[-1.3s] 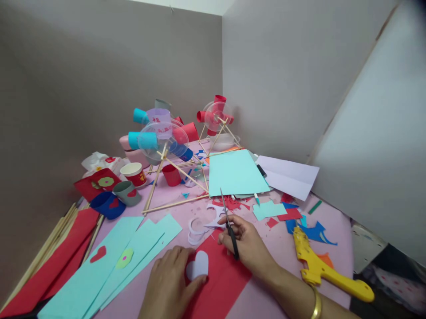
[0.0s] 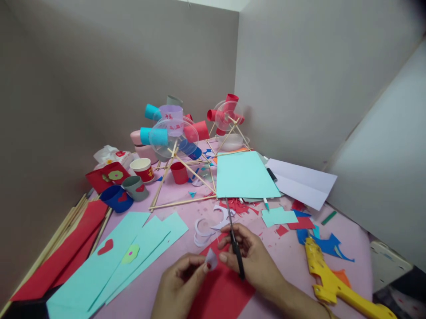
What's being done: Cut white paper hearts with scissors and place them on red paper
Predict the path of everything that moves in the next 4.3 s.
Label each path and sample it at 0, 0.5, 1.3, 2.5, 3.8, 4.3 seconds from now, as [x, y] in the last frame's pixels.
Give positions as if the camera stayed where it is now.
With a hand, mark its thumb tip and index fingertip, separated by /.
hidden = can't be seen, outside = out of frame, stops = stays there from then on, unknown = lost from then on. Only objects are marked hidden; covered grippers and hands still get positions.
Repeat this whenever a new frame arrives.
black-handled scissors: [234, 242] [223, 253] [233, 241] [232, 250] [222, 261] [216, 271]
white paper heart: [211, 260] [210, 270] [216, 263] [211, 259] [199, 261] [196, 261]
left hand: [210, 264]/[211, 270] [208, 260]/[208, 271] [213, 264]/[211, 283] [214, 264]/[215, 279] [208, 263]/[205, 274] [205, 261]/[203, 278]
right hand: [216, 263]/[219, 235] [215, 279]/[210, 252] [218, 259]/[222, 237] [213, 267]/[218, 241] [210, 293]/[207, 262] [207, 306]/[202, 285]

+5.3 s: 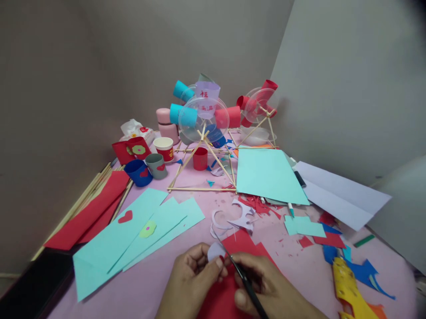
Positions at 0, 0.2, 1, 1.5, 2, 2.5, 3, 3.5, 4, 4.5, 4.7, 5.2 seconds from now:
black-handled scissors: [238, 270] [240, 271] [244, 274] [245, 276] [247, 277] [248, 276] [248, 275] [244, 276] [245, 277] [247, 276] stops
white paper heart: [216, 253] [215, 253] [214, 252] [212, 253] [209, 253] [205, 251] stops
left hand: [226, 258]/[224, 272] [225, 257]/[223, 270] [224, 251]/[222, 276] [221, 252]/[214, 280] [224, 254]/[217, 276] [223, 250]/[216, 268] [222, 251]/[214, 266] [221, 251]/[216, 269] [220, 254]/[218, 269] [222, 252]/[218, 266] stops
right hand: [232, 306]/[221, 282] [232, 306]/[221, 281] [234, 301]/[220, 278] [238, 307]/[235, 296] [239, 309]/[237, 300] [237, 307]/[235, 294] [237, 307]/[234, 293] [238, 311]/[232, 295] [238, 309]/[235, 297] [238, 310]/[236, 292] [240, 312]/[238, 296] [241, 310]/[240, 296]

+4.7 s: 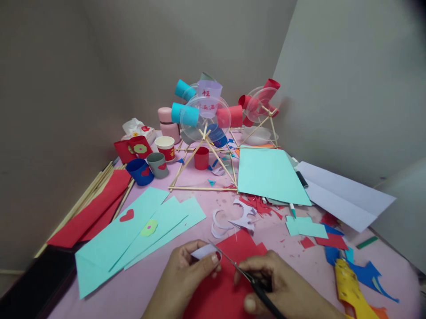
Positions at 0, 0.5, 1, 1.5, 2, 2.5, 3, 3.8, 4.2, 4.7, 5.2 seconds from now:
white paper heart: [205, 253] [206, 253] [207, 252] [208, 254] [208, 251] [210, 254] stops
left hand: [222, 252]/[219, 268] [222, 254]/[218, 266] [218, 248]/[213, 261] [219, 249]/[216, 259] [218, 246]/[214, 258] [220, 251]/[216, 265] [214, 243]/[213, 264] [209, 238]/[212, 256] [212, 243]/[212, 263] stops

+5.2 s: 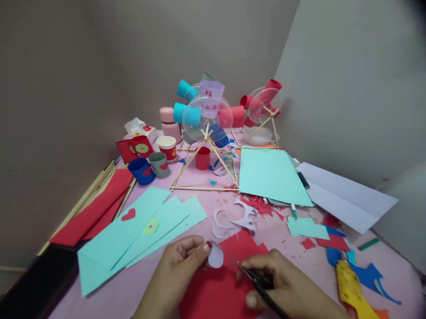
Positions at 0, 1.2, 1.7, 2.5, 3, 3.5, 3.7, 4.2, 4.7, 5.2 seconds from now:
black-handled scissors: [250, 276] [254, 253] [253, 252] [256, 255] [253, 257] [253, 255] [254, 253] [232, 274] [231, 271] [231, 269]
white paper heart: [215, 254] [233, 265] [230, 261] [234, 257] [231, 260] [229, 253] [228, 252] [206, 236] stops
left hand: [214, 243]/[214, 260] [228, 251]/[229, 275] [233, 258]/[231, 273] [229, 281]/[239, 270] [230, 253]/[227, 271] [236, 259]/[235, 266] [234, 260]/[233, 275] [215, 242]/[213, 258] stops
right hand: [243, 308]/[242, 295] [237, 276]/[237, 249] [236, 273]/[235, 249] [232, 273]/[240, 249] [235, 279]/[236, 253] [233, 274]/[238, 250] [235, 270]/[239, 248] outside/[220, 293] [225, 313]/[226, 293] [226, 313]/[226, 293]

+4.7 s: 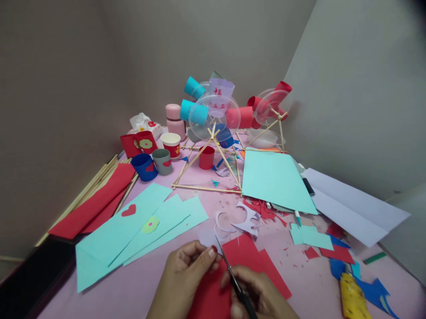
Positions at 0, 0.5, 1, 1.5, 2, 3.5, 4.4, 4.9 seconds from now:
white paper heart: [209, 240] [208, 240] [209, 240] [213, 243] [214, 244] [213, 251] [213, 250] [211, 248]
right hand: outside/[225, 300] outside/[226, 300] outside/[225, 302] [229, 314]/[223, 294] [229, 312]/[226, 297] [225, 318]/[223, 300] outside/[225, 303] outside/[225, 302]

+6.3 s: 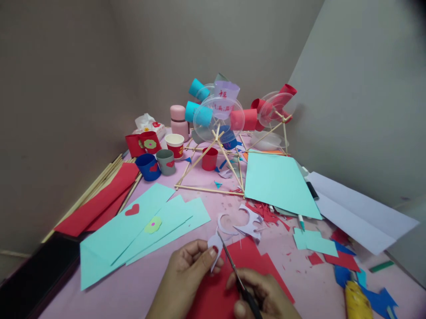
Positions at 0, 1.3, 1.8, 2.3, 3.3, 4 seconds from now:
black-handled scissors: [239, 280] [261, 262] [262, 260] [265, 259] [266, 252] [272, 231]
white paper heart: [215, 249] [233, 270] [244, 285] [246, 286] [239, 264] [231, 245]
left hand: [220, 247]/[216, 263] [239, 264]/[239, 294] unknown
right hand: [230, 318]/[228, 302] [242, 288]/[244, 255] [251, 302]/[244, 259] [251, 286]/[246, 257] [247, 267]/[249, 244] [269, 243]/[267, 222]

